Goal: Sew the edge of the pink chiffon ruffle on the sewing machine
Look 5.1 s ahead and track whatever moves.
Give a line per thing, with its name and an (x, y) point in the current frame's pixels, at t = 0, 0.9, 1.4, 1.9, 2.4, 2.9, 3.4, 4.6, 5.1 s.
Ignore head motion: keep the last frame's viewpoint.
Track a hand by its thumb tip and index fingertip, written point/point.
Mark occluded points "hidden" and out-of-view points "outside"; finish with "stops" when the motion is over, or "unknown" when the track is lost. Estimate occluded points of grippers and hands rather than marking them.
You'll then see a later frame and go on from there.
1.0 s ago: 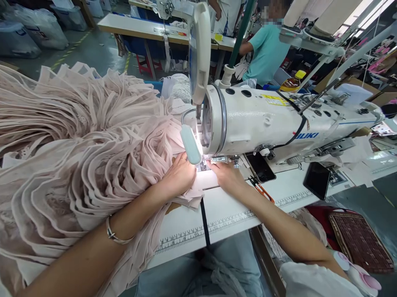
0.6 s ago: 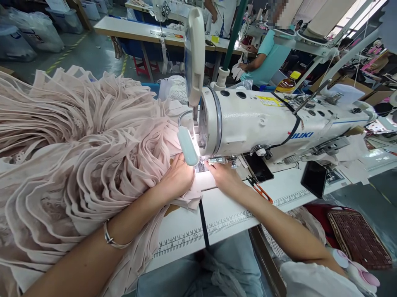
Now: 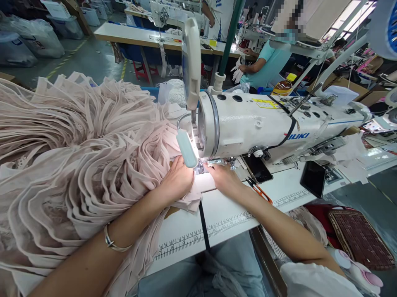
pink chiffon ruffle piece: (198, 183) (180, 189) (189, 185) (198, 181) (197, 182) (195, 183) (205, 181) (195, 178) (195, 178)
left hand: (189, 168)/(193, 167) (182, 223)/(185, 233) (183, 204)/(201, 194) (191, 185)/(184, 194) (188, 187)/(192, 186) (166, 192)/(179, 178) (208, 199)/(214, 191) (196, 191)/(207, 179) (199, 187)/(207, 183)
right hand: (219, 173)/(203, 166) (179, 197)/(173, 183) (209, 186)/(208, 181) (215, 175)/(211, 176) (213, 179)/(210, 181) (211, 177)/(211, 178) (223, 171)/(217, 169) (211, 174)/(209, 173) (210, 182)/(203, 175)

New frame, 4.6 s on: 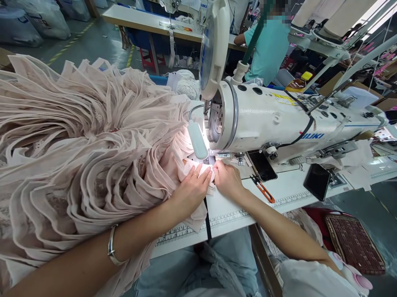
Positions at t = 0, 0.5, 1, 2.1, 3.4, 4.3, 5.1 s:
pink chiffon ruffle piece: (200, 172) (200, 171) (201, 170) (205, 171) (204, 173) (203, 176) (204, 179)
left hand: (200, 183)/(212, 173) (203, 180)/(211, 177) (208, 180)/(211, 178) (207, 176)/(210, 171) (200, 171)/(202, 173) (202, 166)/(200, 166) (204, 175)/(205, 174)

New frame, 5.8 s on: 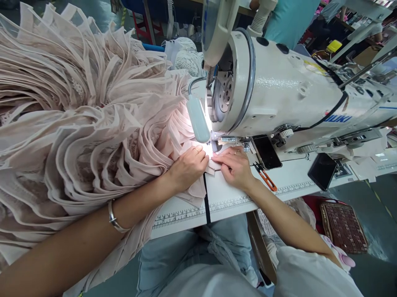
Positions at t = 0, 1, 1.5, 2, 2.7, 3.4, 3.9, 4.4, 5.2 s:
left hand: (205, 158)/(203, 162) (195, 158)/(206, 154) (200, 160)/(201, 164) (195, 159)/(197, 168) (189, 147)/(197, 143) (187, 152)/(191, 160) (197, 156)/(198, 165) (197, 157)/(199, 165) (193, 156)/(199, 150)
right hand: (224, 161)/(211, 160) (222, 160)/(209, 161) (220, 158)/(208, 155) (221, 157)/(207, 150) (220, 150)/(211, 150) (223, 154)/(210, 147) (222, 154)/(210, 149) (221, 154)/(210, 148) (236, 147)/(234, 142)

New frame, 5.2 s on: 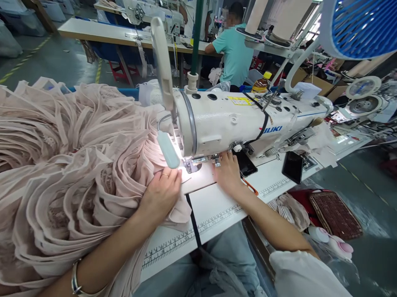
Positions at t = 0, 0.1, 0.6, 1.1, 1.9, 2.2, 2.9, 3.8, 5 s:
left hand: (174, 180)/(180, 173) (177, 183)/(185, 175) (180, 188)/(189, 177) (183, 190)/(192, 179) (187, 193)/(198, 181) (188, 192)/(196, 179) (183, 182)/(185, 186) (190, 186)/(197, 176) (185, 183)/(192, 174)
right hand: (214, 162)/(213, 158) (218, 163)/(215, 160) (201, 175)/(199, 177) (211, 173)/(206, 175) (199, 176)/(199, 174) (200, 174)/(198, 175) (196, 176)/(193, 173) (205, 172)/(191, 168) (203, 171)/(191, 168)

